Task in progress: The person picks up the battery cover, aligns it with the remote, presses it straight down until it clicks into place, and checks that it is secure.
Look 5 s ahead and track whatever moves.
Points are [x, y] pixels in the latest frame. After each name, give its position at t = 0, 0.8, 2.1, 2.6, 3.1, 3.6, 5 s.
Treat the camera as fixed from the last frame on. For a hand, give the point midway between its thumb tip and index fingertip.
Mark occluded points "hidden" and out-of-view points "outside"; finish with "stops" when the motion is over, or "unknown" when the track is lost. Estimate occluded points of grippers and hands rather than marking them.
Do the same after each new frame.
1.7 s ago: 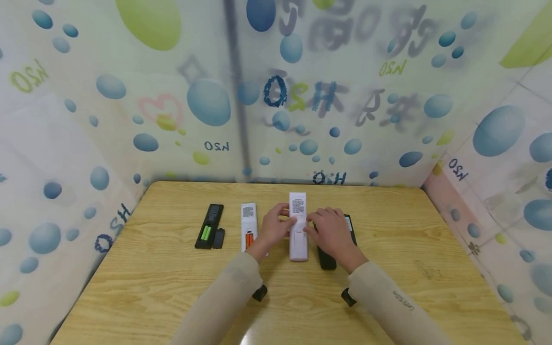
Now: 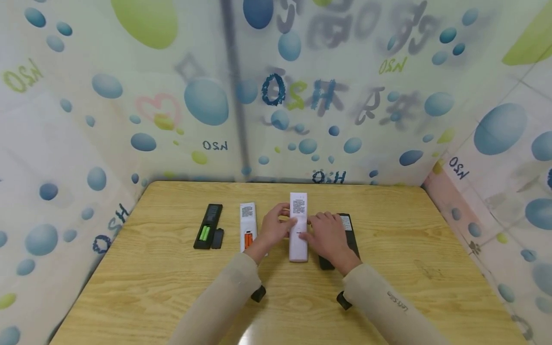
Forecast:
left hand: [291, 212] [290, 213] [289, 212] [290, 213] [293, 218] [292, 223] [256, 210]
right hand: [300, 229] [299, 229] [297, 229] [303, 226] [319, 223] [320, 225] [290, 234]

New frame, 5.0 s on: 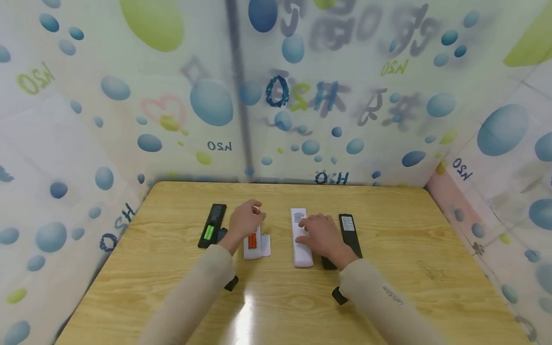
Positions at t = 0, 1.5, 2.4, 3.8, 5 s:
white remote with orange batteries: [252, 233] [251, 230] [252, 230] [269, 224] [276, 225]
white battery cover: [266, 245] [265, 246] [267, 247] [286, 244] [285, 240]
left hand: [259, 210] [245, 220] [245, 220] [260, 207] [268, 210]
right hand: [293, 234] [261, 243] [262, 242] [282, 235] [282, 233]

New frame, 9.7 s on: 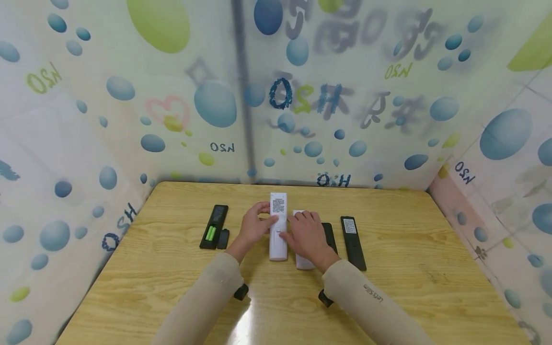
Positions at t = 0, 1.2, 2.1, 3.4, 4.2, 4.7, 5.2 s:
white remote with orange batteries: [279, 226] [279, 226] [279, 228] [277, 240] stops
white battery cover: [279, 243] [279, 244] [279, 246] [277, 255] stops
left hand: [270, 210] [272, 211] [272, 212] [270, 225] [266, 226] [240, 213] [204, 213]
right hand: [280, 227] [280, 226] [279, 228] [292, 227] [288, 230] [271, 233] [244, 237]

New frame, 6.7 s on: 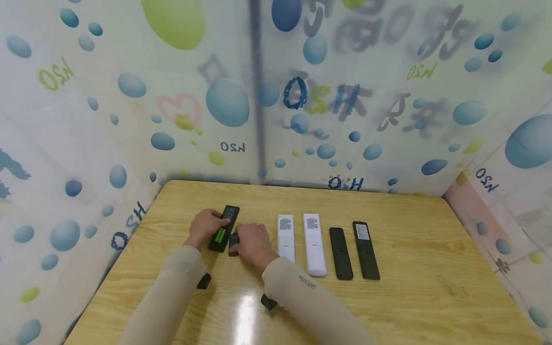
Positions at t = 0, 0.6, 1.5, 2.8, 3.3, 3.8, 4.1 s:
black remote with green batteries: [224, 228] [226, 228] [250, 224] [263, 232] stops
black battery cover: [234, 244] [238, 248] [269, 233] [272, 242] [266, 243] stops
left hand: [219, 218] [221, 216] [242, 210] [254, 220] stops
right hand: [228, 244] [233, 243] [262, 228] [267, 233] [261, 235] [259, 235] [258, 240]

